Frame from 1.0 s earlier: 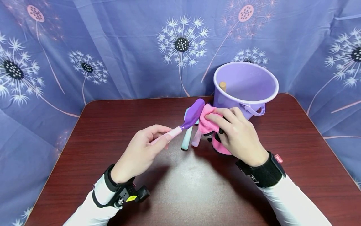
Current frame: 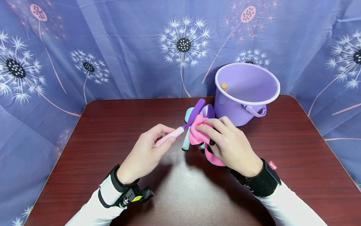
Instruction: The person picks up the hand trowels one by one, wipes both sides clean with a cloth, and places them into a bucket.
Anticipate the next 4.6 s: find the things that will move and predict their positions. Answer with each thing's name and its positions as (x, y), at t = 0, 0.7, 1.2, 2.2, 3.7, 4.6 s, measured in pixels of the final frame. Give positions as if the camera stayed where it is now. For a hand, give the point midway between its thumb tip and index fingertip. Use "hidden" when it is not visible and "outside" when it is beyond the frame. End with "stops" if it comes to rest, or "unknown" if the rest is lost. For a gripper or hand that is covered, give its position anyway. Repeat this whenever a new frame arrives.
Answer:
purple trowel with pink handle: (186, 127) (186, 126) (183, 128) (188, 130) (185, 127) (182, 120)
pink cloth with black trim: (202, 136) (198, 142) (199, 143) (215, 126) (203, 131) (200, 142)
left hand: (178, 137) (178, 137) (178, 138) (179, 140) (176, 137) (174, 129)
right hand: (208, 132) (202, 142) (202, 143) (222, 118) (208, 131) (206, 143)

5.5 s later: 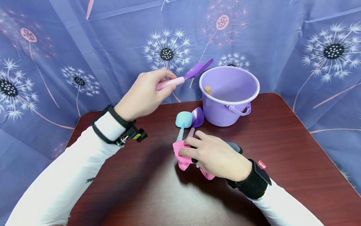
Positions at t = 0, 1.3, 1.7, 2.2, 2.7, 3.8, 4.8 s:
purple trowel with pink handle: (187, 77) (229, 94) hidden hidden hidden (212, 95) (212, 95)
pink cloth with black trim: (187, 157) (185, 165) (185, 165) (184, 165) (184, 166) (187, 159) (202, 133)
left hand: (180, 84) (225, 88) (224, 92) (224, 94) (223, 94) (192, 80) (179, 132)
right hand: (197, 157) (197, 164) (196, 163) (193, 163) (194, 163) (194, 160) (205, 128)

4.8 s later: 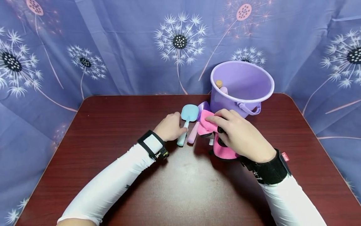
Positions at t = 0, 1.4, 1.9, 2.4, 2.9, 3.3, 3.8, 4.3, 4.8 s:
light blue trowel with white handle: (187, 124) (176, 109) (175, 111) (180, 116) (182, 124) (187, 124) stops
pink cloth with black trim: (212, 129) (211, 127) (206, 127) (199, 125) (196, 127) (203, 122) (210, 120) (213, 119) (204, 126)
left hand: (185, 126) (171, 119) (165, 120) (169, 123) (174, 128) (175, 131) stops
right hand: (215, 125) (214, 122) (212, 124) (205, 127) (201, 130) (206, 124) (212, 119) (217, 116) (208, 123)

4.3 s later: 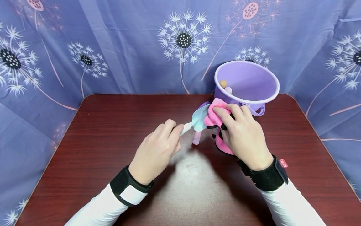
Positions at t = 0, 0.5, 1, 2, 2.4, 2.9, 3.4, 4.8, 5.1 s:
pink cloth with black trim: (218, 120) (209, 127) (203, 130) (207, 126) (212, 123) (217, 120) (212, 125) (200, 133) (201, 132)
right hand: (222, 117) (213, 124) (206, 133) (210, 130) (214, 126) (221, 117) (216, 122) (204, 132) (205, 129)

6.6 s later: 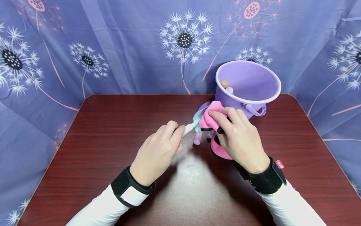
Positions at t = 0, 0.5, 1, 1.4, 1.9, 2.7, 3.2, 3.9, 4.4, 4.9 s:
light blue trowel with white handle: (193, 125) (191, 128) (188, 128) (189, 127) (192, 124) (191, 123) (189, 120) (183, 115) (179, 112) (182, 117)
pink cloth with black trim: (214, 124) (207, 128) (202, 130) (202, 131) (209, 124) (217, 118) (217, 119) (202, 131) stops
left hand: (181, 133) (183, 134) (181, 133) (180, 131) (180, 131) (179, 131) (176, 129) (173, 124) (169, 121) (173, 125)
right hand: (219, 119) (211, 126) (206, 133) (207, 136) (212, 129) (222, 118) (222, 119) (207, 131) stops

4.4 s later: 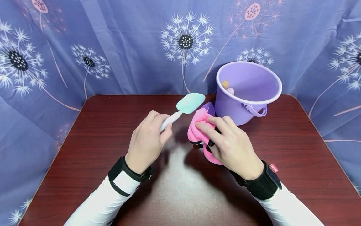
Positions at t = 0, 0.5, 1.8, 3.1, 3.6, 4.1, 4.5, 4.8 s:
light blue trowel with white handle: (180, 113) (184, 118) (190, 124) stops
pink cloth with black trim: (202, 131) (202, 130) (218, 119) (208, 125) (204, 129) (203, 131) (210, 125) (218, 119)
left hand: (170, 122) (175, 126) (181, 134) stops
right hand: (207, 132) (206, 133) (225, 115) (212, 125) (205, 131) (204, 133) (212, 126) (221, 118)

